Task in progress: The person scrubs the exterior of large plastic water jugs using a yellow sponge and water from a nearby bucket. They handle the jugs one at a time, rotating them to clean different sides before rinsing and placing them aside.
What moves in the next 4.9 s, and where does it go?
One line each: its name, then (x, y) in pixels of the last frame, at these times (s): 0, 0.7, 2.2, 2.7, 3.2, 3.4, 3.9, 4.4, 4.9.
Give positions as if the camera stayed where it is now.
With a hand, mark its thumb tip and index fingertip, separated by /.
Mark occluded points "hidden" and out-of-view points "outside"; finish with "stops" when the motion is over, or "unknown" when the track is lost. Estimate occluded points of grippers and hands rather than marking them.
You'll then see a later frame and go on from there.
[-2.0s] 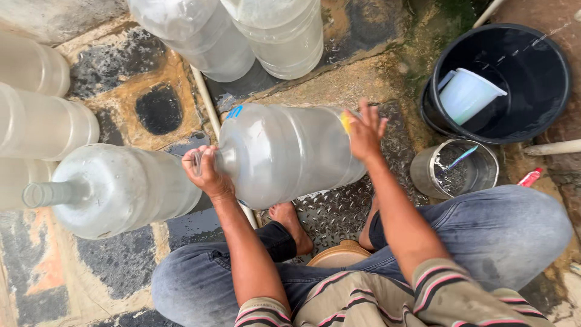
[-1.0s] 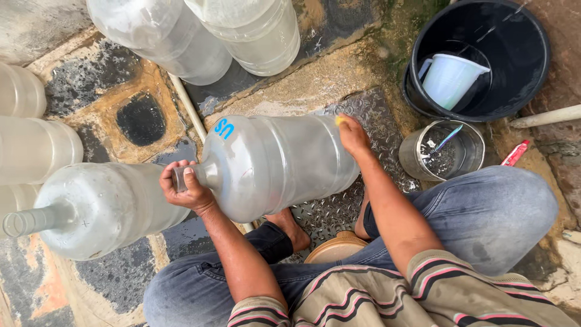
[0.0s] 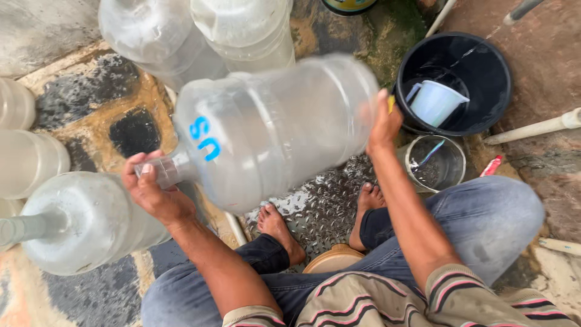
clear water jug with blue US lettering: (272, 132) (308, 84) (281, 139) (287, 147) (315, 99) (320, 98) (313, 107) (292, 115) (291, 114)
yellow sponge: (390, 104) hidden outside (449, 121) (460, 106) (466, 98) (487, 70) (410, 3) (375, 31)
pale blue plastic mug: (436, 103) (436, 103) (436, 103) (425, 123) (443, 108) (417, 101) (445, 65) (392, 3) (374, 2)
left hand: (152, 165)/(144, 157) (289, 164)/(291, 151) (225, 177)/(222, 167) (211, 139)/(223, 127) (301, 100)/(300, 65) (325, 100)/(295, 65) (342, 89)/(321, 65) (353, 80)/(337, 58) (359, 76)/(337, 53)
right hand: (384, 94)/(372, 100) (413, 82)/(402, 75) outside (447, 96)/(445, 110) (421, 108)/(426, 107) (427, 103)/(435, 93) (467, 72)/(469, 44) outside (390, 27)/(363, 2)

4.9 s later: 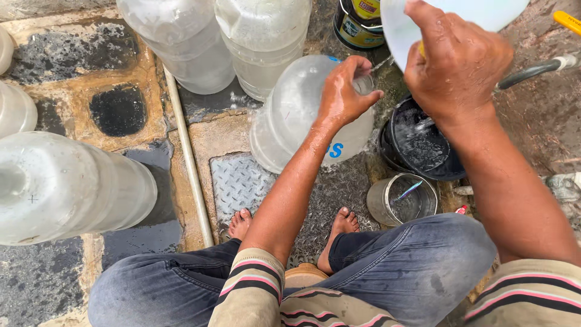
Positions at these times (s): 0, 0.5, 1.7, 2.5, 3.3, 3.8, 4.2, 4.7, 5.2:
clear water jug with blue US lettering: (309, 114) (300, 111) (322, 120) (319, 115) (326, 121) (316, 130) (314, 130) (311, 125) (317, 125)
yellow sponge: (422, 49) (368, 89) (348, 124) (349, 91) (360, 88) (349, 139) (345, 140) (305, 179) (321, 158)
pale blue plastic mug: (436, 20) (452, 150) stops
left hand: (381, 92)/(366, 66) (334, 82)/(313, 68) (333, 117)/(334, 89) (327, 119)/(327, 88) (334, 114)/(338, 83) (351, 155)/(357, 138) (351, 153)/(351, 138) (316, 117)/(298, 90) (327, 122)/(307, 94)
right hand: (434, 48)/(420, 19) (357, 90)/(361, 81) (320, 153)/(330, 127) (336, 114)/(333, 93) (336, 108)/(338, 85) (497, 88)/(499, 82) unknown

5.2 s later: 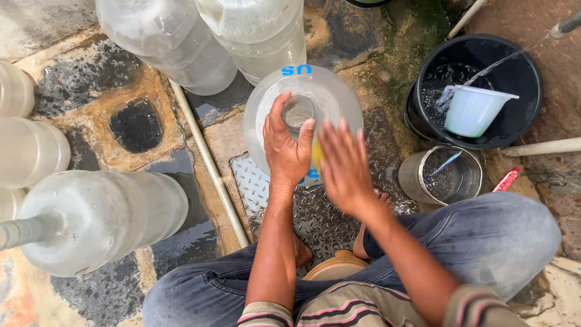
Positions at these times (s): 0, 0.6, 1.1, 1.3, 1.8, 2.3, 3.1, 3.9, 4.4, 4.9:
clear water jug with blue US lettering: (302, 123) (284, 153) (277, 159) (278, 158) (268, 144) (280, 140) (388, 4) (344, 35) (347, 55) (331, 123)
yellow sponge: (319, 153) (320, 127) (323, 114) (355, 120) hidden hidden hidden hidden hidden (403, 122)
left hand: (313, 118)/(285, 91) (224, 161)/(203, 154) (200, 184)/(182, 179) (197, 183)/(180, 178) (192, 155)/(150, 137) (174, 147)/(148, 129) (339, 139)/(332, 105) (339, 147)/(336, 121) (326, 152)/(325, 131) (283, 203)/(284, 195)
right hand: (323, 154)/(324, 122) (330, 130)/(323, 112) (327, 123)/(322, 110) (363, 119)/(360, 117) (369, 123)/(351, 118) (390, 119)/(366, 114) (379, 110)/(367, 100) (324, 123)/(314, 121) (343, 120)/(338, 119) (400, 119)/(406, 108)

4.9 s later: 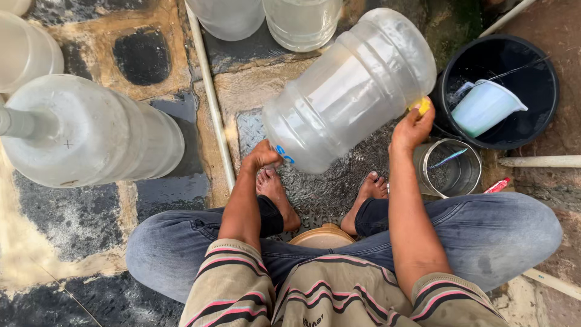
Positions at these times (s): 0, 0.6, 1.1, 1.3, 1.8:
clear water jug with blue US lettering: (350, 93) (333, 96) (326, 80) stops
yellow sponge: (420, 106) (353, 106) (360, 81) (324, 72) (377, 47)
left hand: (280, 165)/(282, 158) (265, 111)/(262, 86) (290, 88)/(266, 68) (289, 88)/(267, 68) (286, 82)/(265, 64)
right hand: (418, 102)/(426, 93) (344, 114)/(357, 92) (339, 91)/(368, 73) (311, 91)/(327, 66) (358, 61)/(370, 42)

